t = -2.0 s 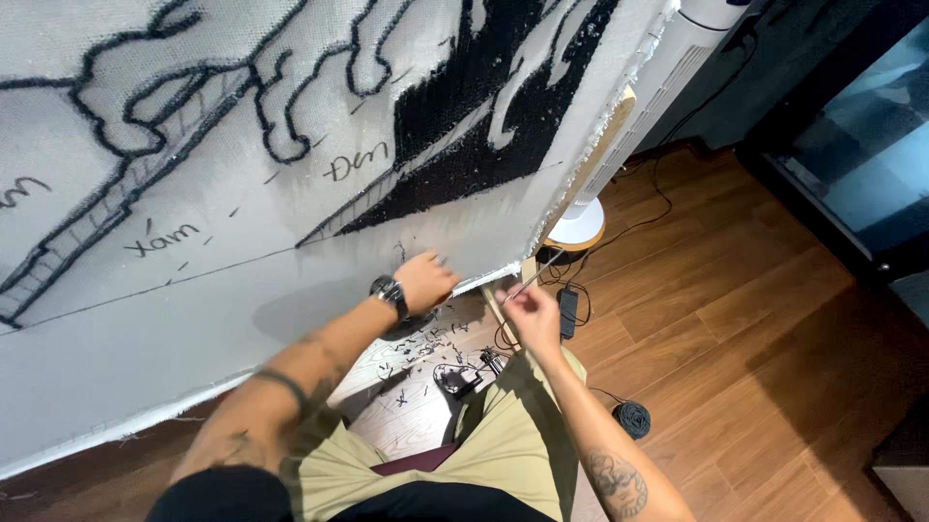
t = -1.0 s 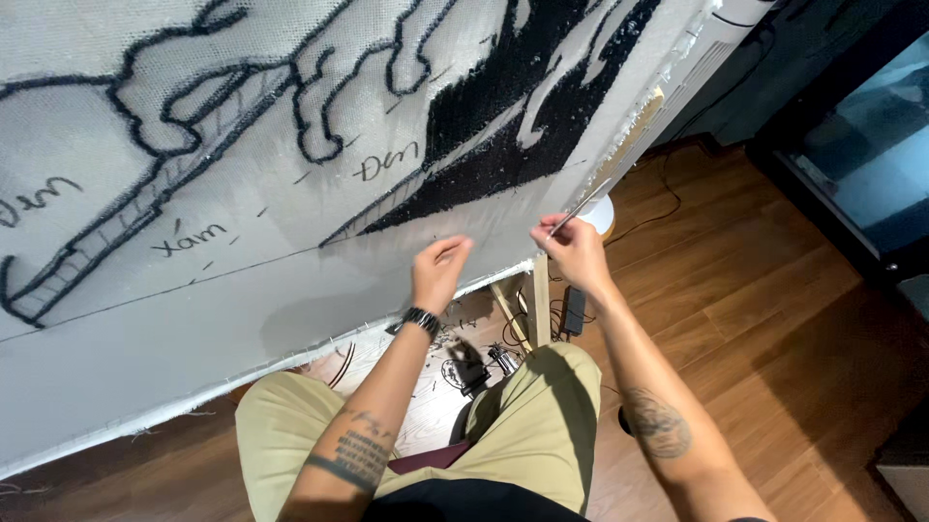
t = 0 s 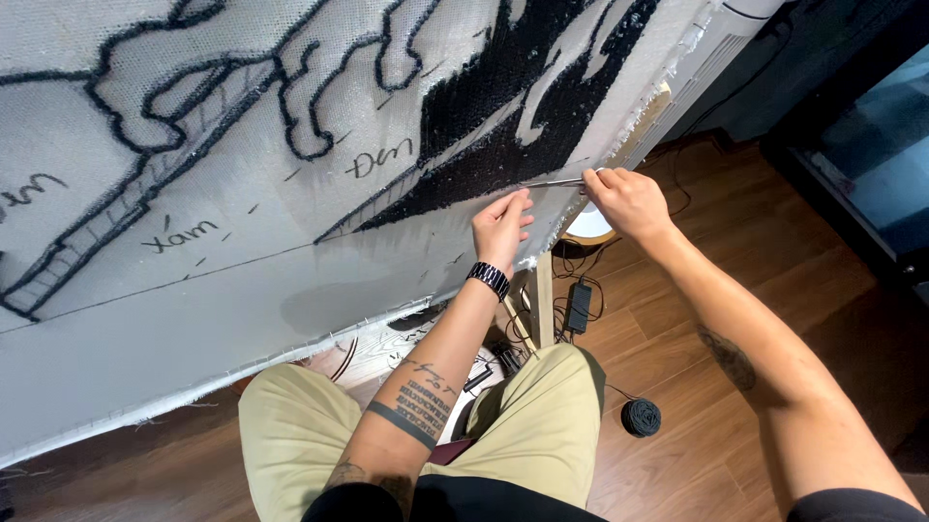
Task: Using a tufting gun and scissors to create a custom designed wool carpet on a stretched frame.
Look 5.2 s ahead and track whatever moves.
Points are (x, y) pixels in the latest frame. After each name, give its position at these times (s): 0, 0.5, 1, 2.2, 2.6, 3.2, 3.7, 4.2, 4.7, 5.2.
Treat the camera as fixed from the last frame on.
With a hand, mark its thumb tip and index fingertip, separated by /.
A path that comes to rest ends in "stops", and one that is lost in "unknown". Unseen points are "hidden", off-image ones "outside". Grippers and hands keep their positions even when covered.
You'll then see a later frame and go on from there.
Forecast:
metal scissors: (563, 183) (556, 182) (551, 184) (562, 181) (560, 180) (559, 179) (567, 221) (503, 215) stops
left hand: (525, 196)/(525, 191) (527, 195)/(523, 191) (527, 195)/(523, 192) (542, 192)/(529, 192) (539, 190)/(527, 190) (540, 187)/(530, 188) (534, 191)/(528, 195) (494, 228)/(491, 211) (478, 227)/(474, 217) (476, 230)/(476, 222)
right hand: (587, 182)/(594, 181) (581, 180)/(586, 183) (581, 186)/(580, 186) (587, 177)/(595, 177) (584, 175)/(591, 177) (588, 179)/(590, 179) (566, 242)/(572, 224) (473, 240)/(468, 235) (471, 225)/(464, 222) (471, 227)/(467, 222)

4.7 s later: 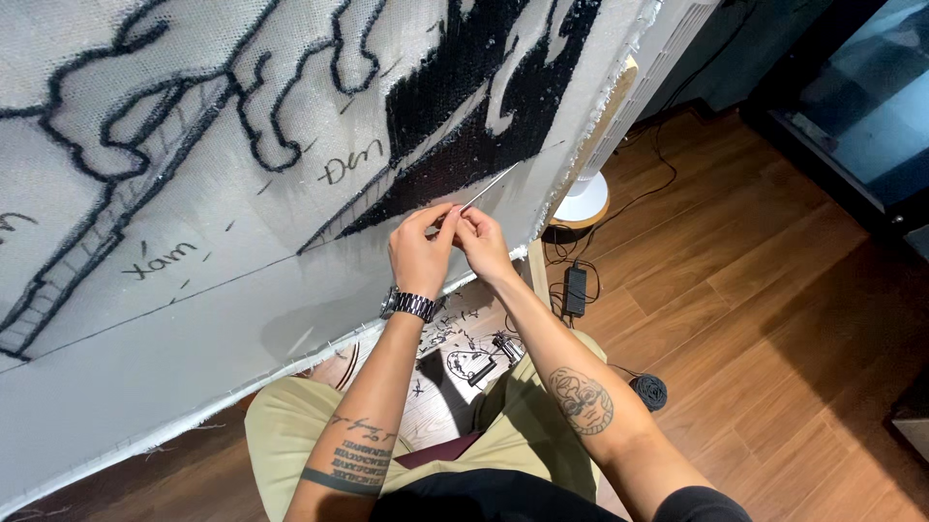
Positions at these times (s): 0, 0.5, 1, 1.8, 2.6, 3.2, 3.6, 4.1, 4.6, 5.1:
metal scissors: (483, 193) (484, 194) (487, 196) (485, 191) (489, 193) (490, 191) (496, 186) (525, 183) (478, 228) (455, 255)
left hand: (457, 213)/(453, 204) (456, 216)/(456, 209) (456, 216)/(455, 207) (452, 217)/(455, 207) (448, 215)/(439, 205) (443, 217)/(439, 209) (443, 220)/(438, 213) (439, 221)/(436, 213) (431, 224)/(437, 182) (429, 275)/(433, 253)
right hand: (453, 213)/(447, 211) (454, 216)/(450, 211) (457, 209)/(452, 207) (455, 202)/(452, 199) (460, 201)/(456, 204) (465, 192)/(458, 197) (468, 188)/(463, 195) (505, 179)/(499, 187) (443, 230)/(450, 221) (426, 257)/(439, 241)

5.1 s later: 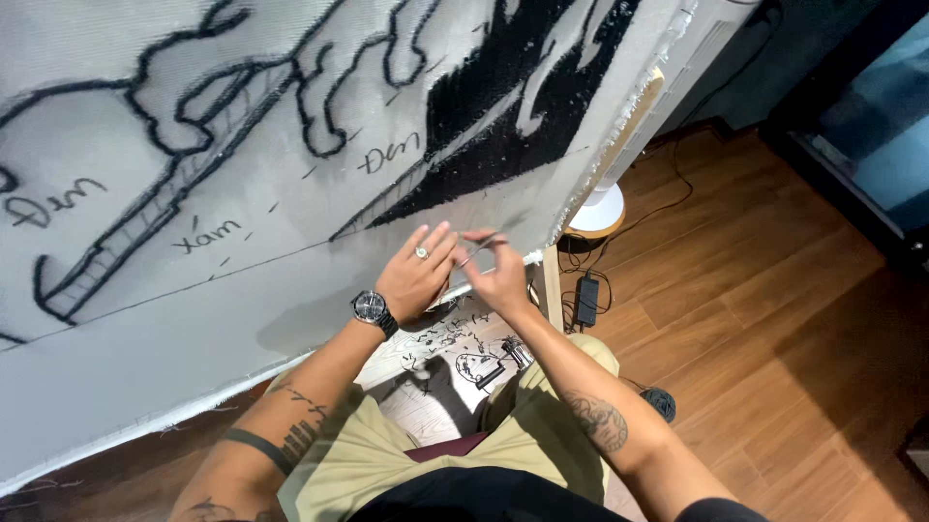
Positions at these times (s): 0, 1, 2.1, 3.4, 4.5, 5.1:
metal scissors: (476, 251) (488, 216) (484, 205) (487, 218) (494, 175) (508, 176)
left hand: (449, 270)/(454, 249) (449, 214)/(444, 209) (461, 209)/(459, 208) (453, 206)/(450, 205) (492, 179)/(479, 159) (480, 153)/(483, 149)
right hand: (448, 252)/(461, 237) (458, 235)/(472, 218) (500, 218)/(504, 207) (497, 232)/(503, 219) (495, 215)/(505, 207) (501, 209)/(508, 196)

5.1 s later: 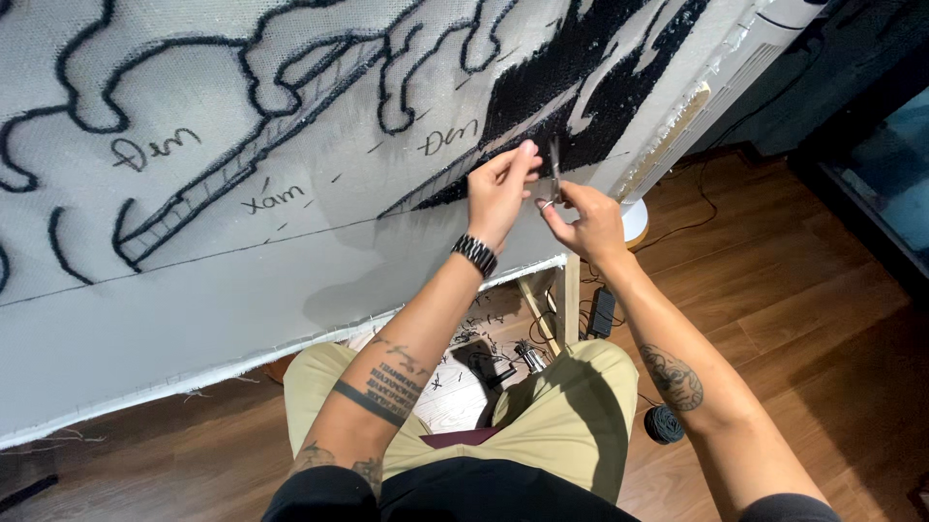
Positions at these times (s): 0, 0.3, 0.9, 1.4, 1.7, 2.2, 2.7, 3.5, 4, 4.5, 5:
metal scissors: (555, 174) (570, 173) (564, 162) (559, 158) (576, 164) (580, 151) (580, 149) (575, 146) (598, 136) (606, 103) (597, 134)
left hand: (536, 147)/(536, 144) (539, 134)/(545, 140) (540, 144)/(539, 147) (541, 144)/(541, 147) (555, 163)/(550, 162) (549, 126)/(550, 137) (554, 134)/(550, 138) (554, 135)/(551, 141) (561, 229)/(553, 224) (518, 258)/(513, 269) (485, 300)/(480, 311)
right hand: (544, 205)/(552, 192) (565, 202)/(574, 193) (570, 178)/(579, 161) (570, 174)/(575, 163) (574, 191)/(587, 170) (585, 178)/(602, 153) (586, 170)/(603, 149) (592, 163)/(597, 154) (592, 164)/(607, 154) (575, 94)/(583, 92) (565, 145)/(575, 136)

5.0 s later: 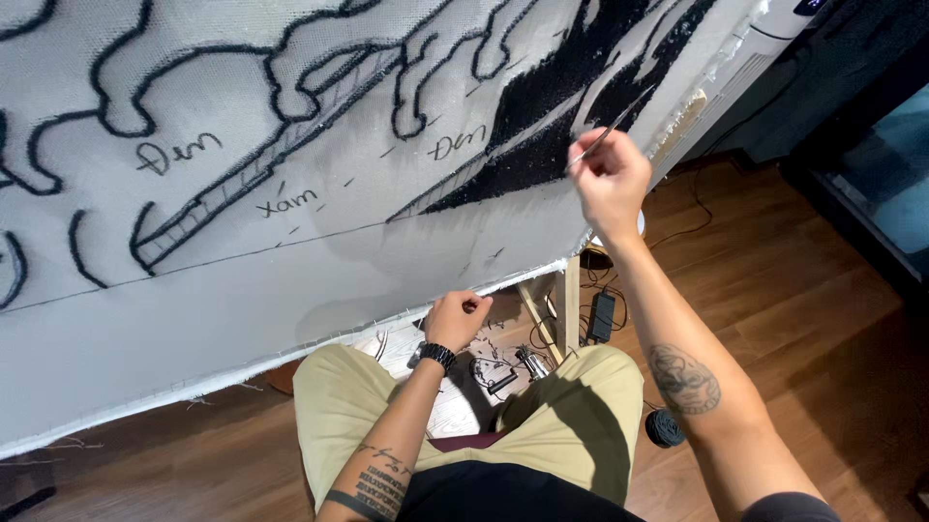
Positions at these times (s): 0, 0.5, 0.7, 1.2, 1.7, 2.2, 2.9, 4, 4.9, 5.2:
metal scissors: (601, 138) (530, 220) (508, 246) (496, 317) (510, 361) (529, 378) (529, 386) (579, 284) (636, 56) (635, 51)
left hand: (491, 301)/(487, 313) (488, 316)/(482, 320) (486, 321)/(483, 330) (445, 385)/(437, 385) (498, 370)/(494, 368) (543, 180)/(585, 134) (592, 110)/(635, 25) (643, 90)/outside (630, 132)/(635, 57) (632, 132)/(633, 57)
right hand: (571, 148)/(580, 139) (522, 243)/(517, 219) (493, 275)/(493, 255) (486, 358)/(486, 339) (495, 392)/(487, 383) (511, 396)/(508, 399) (516, 396)/(511, 405) (562, 300)/(553, 304) (609, 108)/(624, 105) (605, 105)/(620, 98)

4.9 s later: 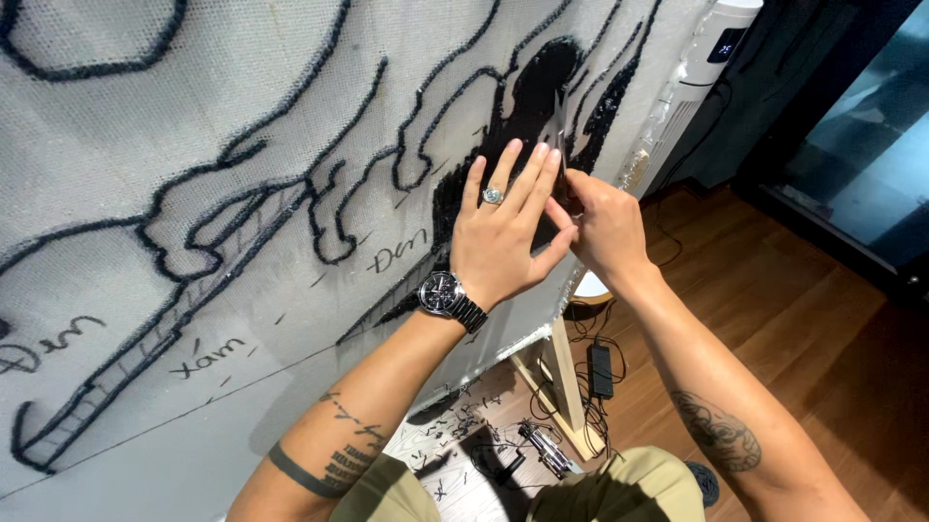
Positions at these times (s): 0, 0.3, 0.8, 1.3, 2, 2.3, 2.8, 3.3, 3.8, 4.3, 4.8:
metal scissors: (562, 145) (559, 140) (561, 132) (560, 133) (568, 137) (563, 140) (562, 139) (581, 169) (581, 152) (564, 147) (562, 145)
right hand: (546, 199)/(561, 193) (541, 196)/(555, 187) (549, 197)/(549, 188) (552, 197)/(550, 190) (549, 200)/(566, 193) (550, 202)/(567, 197) (553, 202)/(564, 202) (554, 206)/(574, 209) (565, 204)/(576, 196) (552, 201)/(569, 211) (553, 200)/(570, 215)

